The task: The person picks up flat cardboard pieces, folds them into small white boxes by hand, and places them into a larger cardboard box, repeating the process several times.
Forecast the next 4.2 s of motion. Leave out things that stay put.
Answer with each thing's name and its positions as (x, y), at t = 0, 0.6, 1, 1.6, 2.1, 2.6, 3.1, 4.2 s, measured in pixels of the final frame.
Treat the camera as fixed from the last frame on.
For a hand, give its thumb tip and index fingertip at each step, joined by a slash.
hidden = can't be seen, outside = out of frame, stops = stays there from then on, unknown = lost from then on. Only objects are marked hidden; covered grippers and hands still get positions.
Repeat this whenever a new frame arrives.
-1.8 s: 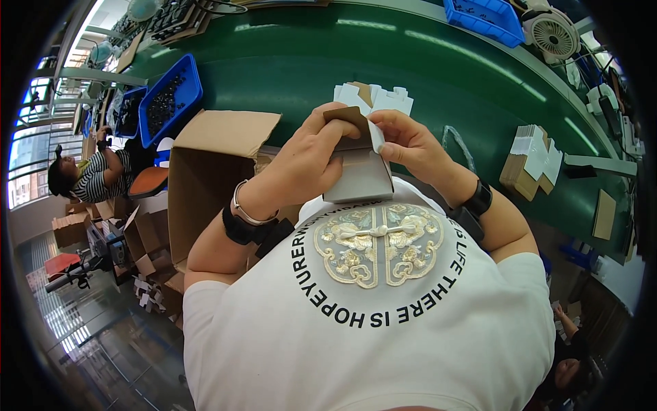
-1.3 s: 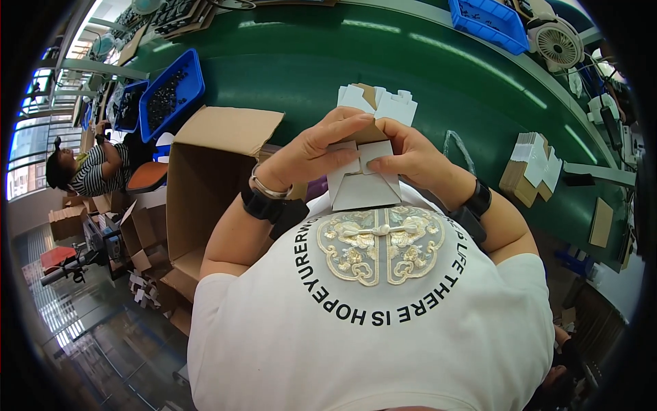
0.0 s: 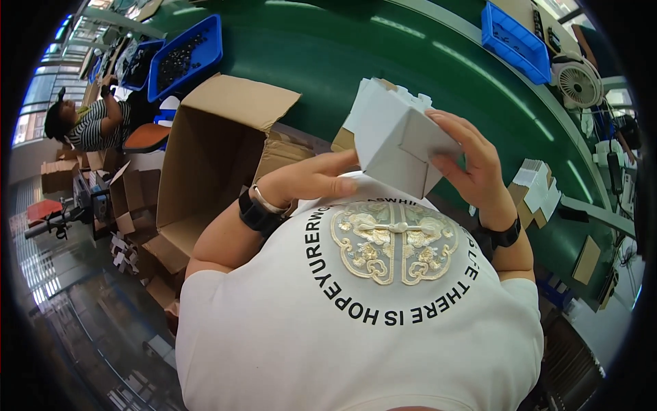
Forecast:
small white cardboard box: (402, 150) (235, 156) (275, 165) (285, 173) hidden hidden hidden hidden
small white cardboard box: (368, 103) (368, 103) (368, 103) (368, 103) (368, 103) (392, 109) (395, 104) (415, 100)
left hand: (358, 168)/(384, 150) (234, 168)/(229, 166) (282, 173)/(282, 171) (287, 185)/(289, 184) (284, 177)/(294, 168) (410, 143)/(406, 100) (384, 144)/(383, 85) (396, 154)/(391, 71)
right hand: (431, 164)/(427, 124) (456, 155)/(444, 134) (466, 190)/(458, 172) (470, 200)/(463, 184) (453, 149)/(459, 155) (420, 137)/(420, 145) (404, 123)/(424, 91) (391, 151)/(427, 88)

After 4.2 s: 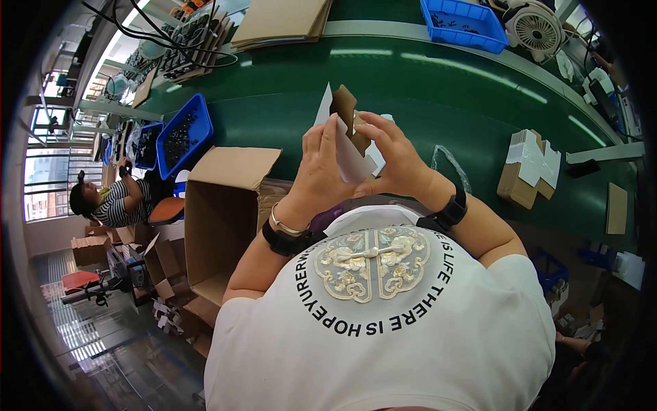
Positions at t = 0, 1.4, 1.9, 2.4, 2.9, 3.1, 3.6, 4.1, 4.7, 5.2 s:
small white cardboard box: (346, 139) (337, 194) (341, 203) (342, 204) (339, 201) (319, 185) (237, 230) (274, 257) hidden hidden
small white cardboard box: hidden (366, 129) (366, 129) (366, 129) (366, 129) (366, 129) (366, 129) (366, 129) (366, 129) (344, 145)
left hand: (365, 185)/(332, 116) (326, 203)/(314, 174) (326, 188)/(331, 165) (341, 206)/(341, 173) (301, 210)/(307, 191) (298, 213)/(324, 200) (247, 238)/(247, 237) (286, 248)/(288, 250) (259, 221)/(262, 221) (378, 170)/(362, 135)
right hand: (356, 185)/(366, 120) (362, 187)/(341, 146) (350, 192)/(334, 167) (345, 195)/(340, 179) (358, 188)/(344, 169) (354, 188)/(326, 173) (380, 164)/(359, 160) (456, 169)/(444, 159) (434, 145)/(442, 146) (393, 154)/(397, 159)

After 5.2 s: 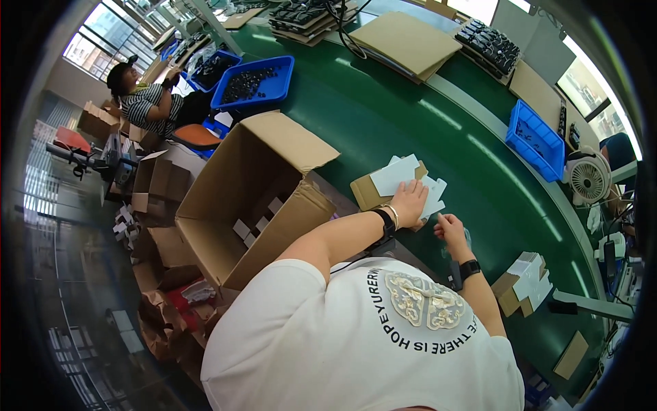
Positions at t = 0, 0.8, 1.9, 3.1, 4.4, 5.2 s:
small white cardboard box: (402, 185) (430, 164) (426, 228) (426, 242) (394, 188) (285, 229)
left hand: (421, 222)/(426, 187) (430, 195)/(424, 131) (413, 219)/(423, 212) (413, 232)/(435, 224) (358, 174)/(373, 181) (300, 229)/(301, 231)
right hand: (440, 215)/(439, 222) (432, 195)/(472, 160) (432, 237)/(441, 221) (443, 240)/(440, 228) (449, 231)/(443, 203) (492, 270)/(486, 254)

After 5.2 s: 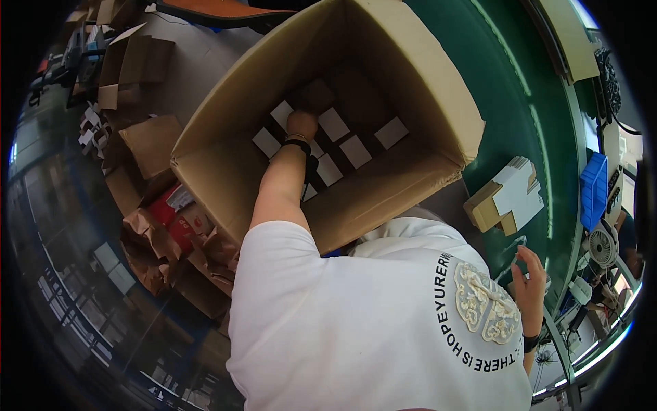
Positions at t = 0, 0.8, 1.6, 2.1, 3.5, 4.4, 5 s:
small white cardboard box: (508, 197) (508, 197) (463, 122) (456, 120) (501, 232) (498, 232) (490, 237)
left hand: (311, 118)/(311, 120) (305, 122)/(301, 128) (481, 165)/(487, 122) (467, 164)/(491, 124) (480, 224)/(496, 204) (495, 205)/(521, 213) (479, 217)/(508, 219)
right hand: (517, 267)/(520, 250) (503, 221)/(503, 221) (491, 197)/(490, 195) (494, 203)/(493, 200) (479, 261)/(518, 218) (507, 242)/(526, 201) (500, 240)/(507, 214)

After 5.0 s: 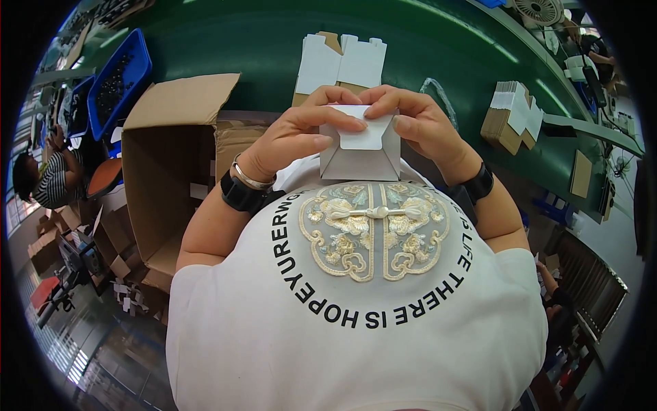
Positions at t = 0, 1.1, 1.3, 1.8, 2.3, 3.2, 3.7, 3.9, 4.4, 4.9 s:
small white cardboard box: (359, 144) (228, 130) (159, 193) (203, 163) (215, 165) hidden hidden hidden hidden hidden
small white cardboard box: (340, 65) (340, 65) (340, 65) (340, 65) (340, 65) (340, 65) (323, 64) (313, 63) (307, 52) (352, 39)
left hand: (334, 138)/(357, 108) (206, 155)/(211, 127) (163, 212)/(154, 207) (218, 162)/(218, 160) (227, 157)/(228, 159) (227, 168)/(247, 145) (362, 83)/(340, 46) (354, 70)/(326, 38) (331, 93)/(312, 22) (354, 94)/(280, 9)
right hand: (381, 132)/(364, 101) (407, 109)/(382, 78) (429, 102)/(408, 77) (441, 123)/(421, 102) (458, 142)/(444, 126) (408, 82)/(418, 83) (370, 85)/(372, 88) (372, 85)/(374, 88) (367, 81)/(376, 54) (350, 80)/(393, 15)

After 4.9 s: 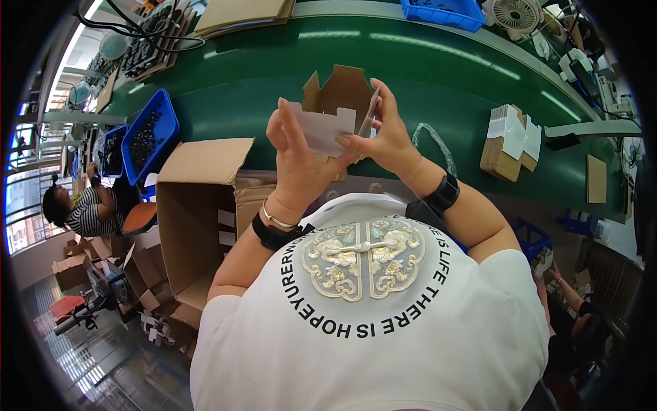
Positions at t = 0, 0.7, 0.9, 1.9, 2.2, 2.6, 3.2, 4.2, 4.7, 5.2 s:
small white cardboard box: (337, 115) (352, 178) (355, 179) (353, 177) (353, 184) (359, 184) (314, 155) (255, 187) stops
left hand: (347, 156)/(280, 101) (329, 190)/(321, 173) (338, 185)/(334, 173) (344, 170)/(358, 145) (341, 190)/(352, 164) (354, 178)/(355, 137) (288, 188)/(310, 173) (269, 172)/(268, 171) (263, 179)/(261, 174) (265, 183)/(262, 177)
right hand: (342, 146)/(373, 81) (378, 203)/(370, 145) (377, 189)/(376, 143) (367, 174)/(355, 146) (371, 173)/(359, 148) (364, 172)/(358, 155) (373, 173)/(346, 148) (424, 181)/(410, 165) (430, 198)/(420, 179) (435, 201)/(426, 185)

